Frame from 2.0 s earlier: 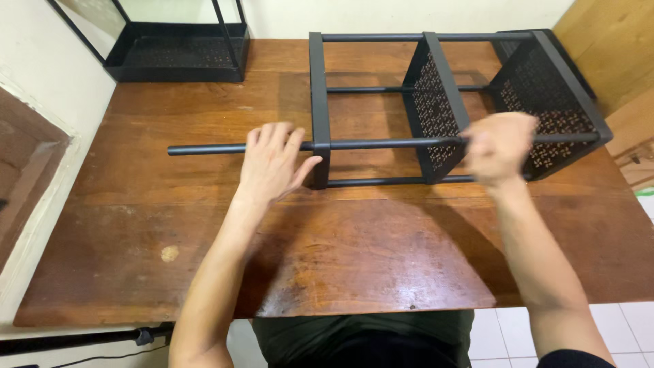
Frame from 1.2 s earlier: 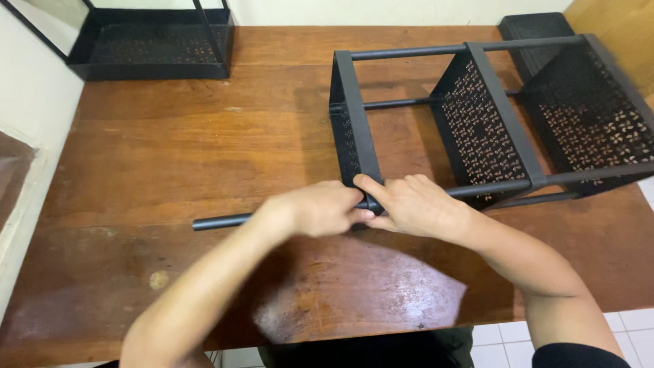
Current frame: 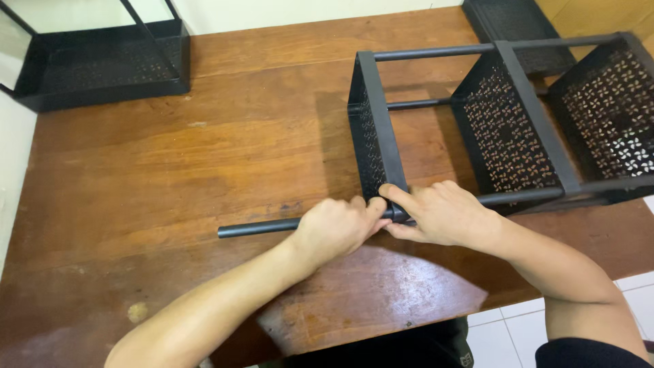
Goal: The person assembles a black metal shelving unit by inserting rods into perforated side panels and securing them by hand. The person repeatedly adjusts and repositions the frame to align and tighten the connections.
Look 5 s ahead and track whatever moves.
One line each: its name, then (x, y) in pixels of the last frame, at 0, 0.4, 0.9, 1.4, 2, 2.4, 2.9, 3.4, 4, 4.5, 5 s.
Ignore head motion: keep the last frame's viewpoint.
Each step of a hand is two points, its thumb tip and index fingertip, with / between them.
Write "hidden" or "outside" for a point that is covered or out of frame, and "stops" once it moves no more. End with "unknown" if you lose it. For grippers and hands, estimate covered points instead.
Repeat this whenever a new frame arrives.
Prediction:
black three-tier shelving frame: (503, 131) (505, 132) (504, 133) (547, 117) (550, 113) (551, 108) (555, 108) (471, 139) (333, 122) (330, 128) (354, 101)
black metal rod: (304, 223) (300, 219) (305, 232) (363, 218) (367, 216) (364, 219) (364, 223) (241, 252) (305, 345) (538, 283) (624, 181)
left hand: (386, 223)/(367, 208) (376, 224)/(352, 211) (370, 235)/(342, 223) (418, 218)/(402, 205) (444, 209)/(420, 216) (427, 214)/(404, 225) (418, 219)/(391, 230) (301, 252)/(277, 249) (281, 274)/(256, 250) (379, 230)/(389, 189) (479, 193)/(483, 151)
right hand: (388, 229)/(385, 190) (383, 227)/(383, 189) (389, 235)/(384, 196) (431, 206)/(454, 171) (440, 191)/(467, 186) (447, 189)/(468, 189) (443, 192)/(467, 191) (328, 242)/(358, 221) (341, 257)/(343, 223) (479, 195)/(478, 149) (564, 154)/(560, 136)

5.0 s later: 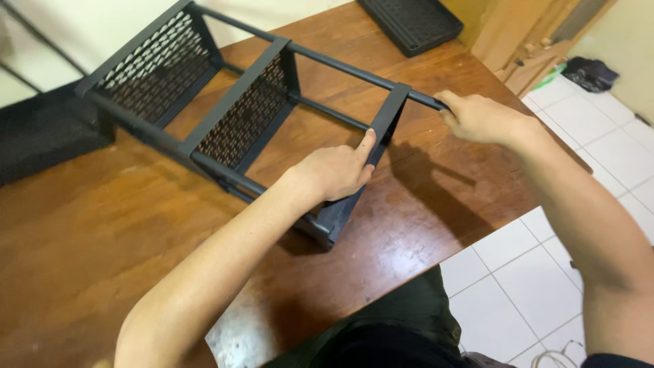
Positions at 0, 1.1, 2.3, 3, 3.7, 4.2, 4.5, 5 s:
black three-tier shelving frame: (243, 114) (234, 194) (35, 289) (1, 280) outside outside outside outside
black metal rod: (496, 125) (432, 79) (323, 185) (302, 206) (301, 210) (295, 217) (300, 214) (303, 200)
left hand: (369, 167)/(368, 129) (246, 160)/(245, 109) (243, 203)/(238, 186) (211, 204)/(210, 181) (207, 212)/(212, 185) (208, 216)/(213, 190) (206, 213)/(213, 190) (208, 203)/(211, 182)
right hand: (442, 115)/(439, 100) (377, 96)/(386, 86) (257, 195)/(260, 180) (237, 202)/(239, 192) (247, 216)/(246, 206) (246, 212)/(237, 215) (251, 214)/(253, 208) (267, 193)/(265, 185)

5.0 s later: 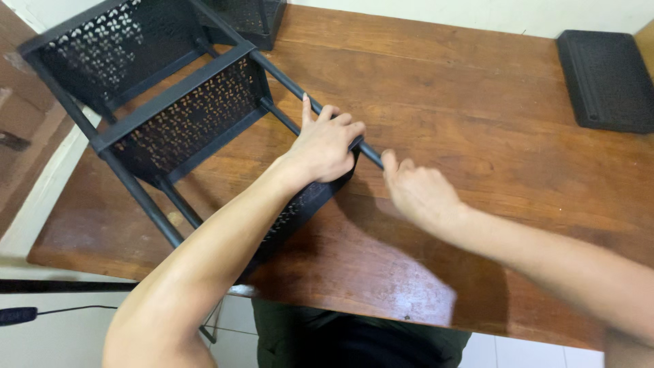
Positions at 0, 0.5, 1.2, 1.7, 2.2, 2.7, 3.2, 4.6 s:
black three-tier shelving frame: (184, 120) (204, 141) (173, 139) (213, 123) (249, 116) (323, 100) (336, 93) (310, 111)
black metal rod: (429, 199) (450, 162) (525, 169) (537, 177) (640, 127) (640, 97) (620, 86) hidden
left hand: (348, 152)/(359, 135) (382, 149)/(385, 122) (351, 131)/(353, 115) (393, 110)/(383, 75) (365, 249)/(367, 157) (456, 183)/(468, 111) (418, 178)/(411, 138) (389, 208)/(377, 186)
right hand: (400, 174)/(402, 166) (388, 139)/(405, 146) (464, 147)/(476, 154) (483, 133)/(488, 128) outside (650, 134)/outside (632, 117)/(645, 111) (418, 216)/(419, 198)

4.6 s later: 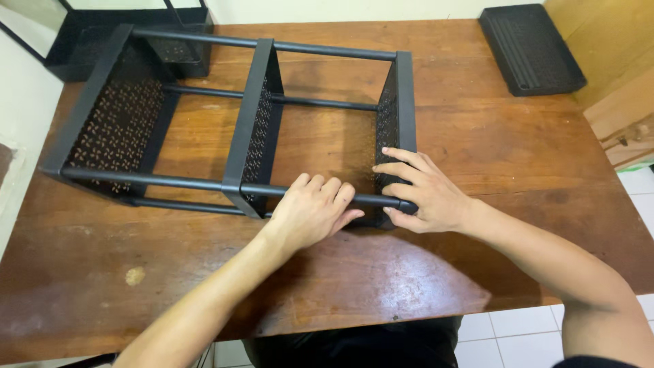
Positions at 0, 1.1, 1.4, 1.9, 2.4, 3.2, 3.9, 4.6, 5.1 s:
black three-tier shelving frame: (255, 131) (252, 108) (253, 106) (256, 103) (251, 119) (262, 123) (234, 140) (218, 165) (214, 157)
left hand: (358, 212)/(341, 193) (264, 169)/(238, 150) (281, 176)/(250, 152) (271, 157)/(240, 152) (269, 120)/(212, 90) (277, 201)/(261, 189) (360, 182)/(357, 155) (341, 256)/(326, 248) (340, 249)/(327, 246)
right hand: (387, 213)/(385, 196) (401, 201)/(401, 188) (393, 176)/(389, 167) (399, 153)/(400, 145) (443, 81)/(443, 57) (394, 180)/(390, 176) (399, 174)/(392, 144) (353, 271)/(358, 253) (353, 265)/(359, 249)

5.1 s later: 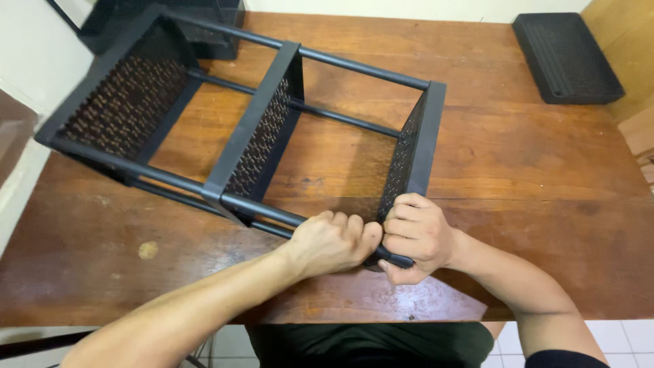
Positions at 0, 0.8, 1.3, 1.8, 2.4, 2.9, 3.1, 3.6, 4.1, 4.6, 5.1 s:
black three-tier shelving frame: (257, 138) (247, 145) (234, 153) (239, 141) (230, 140) (236, 148) (239, 152) (238, 153) (236, 156) stops
left hand: (369, 242)/(356, 238) (347, 256)/(333, 250) (348, 223)/(335, 235) (347, 235)/(332, 234) (351, 233)/(346, 230) (346, 237)/(337, 232) (282, 240)/(269, 234) (217, 208)/(254, 210) (224, 207)/(263, 206) (227, 209)/(266, 207) (229, 212)/(264, 206)
right hand: (384, 260)/(393, 244) (369, 265)/(374, 249) (362, 262)/(370, 249) (358, 253)/(363, 241) (359, 250)/(362, 237) (354, 261)/(360, 249) (340, 263)/(354, 252) (313, 260)/(323, 241) (320, 258)/(329, 243) (326, 255)/(330, 242) (325, 255)/(337, 242)

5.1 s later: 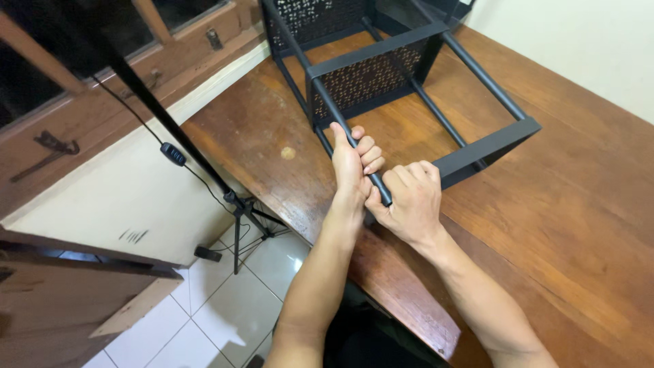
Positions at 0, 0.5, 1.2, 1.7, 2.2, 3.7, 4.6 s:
black three-tier shelving frame: (370, 77) (375, 79) (390, 71) (398, 73) (393, 69) (401, 59) (378, 48)
left hand: (334, 122)/(358, 134) (423, 210)/(414, 189) (431, 215)/(410, 206) (433, 214)/(416, 202) (431, 211)/(422, 188) (375, 135)/(359, 116) (501, 144)/(502, 109)
right hand: (372, 189)/(387, 188) (421, 213)/(437, 192) (430, 218)/(444, 212) (441, 222)/(452, 217) (427, 217)/(446, 193) (497, 192)/(516, 171) (518, 160)/(552, 123)

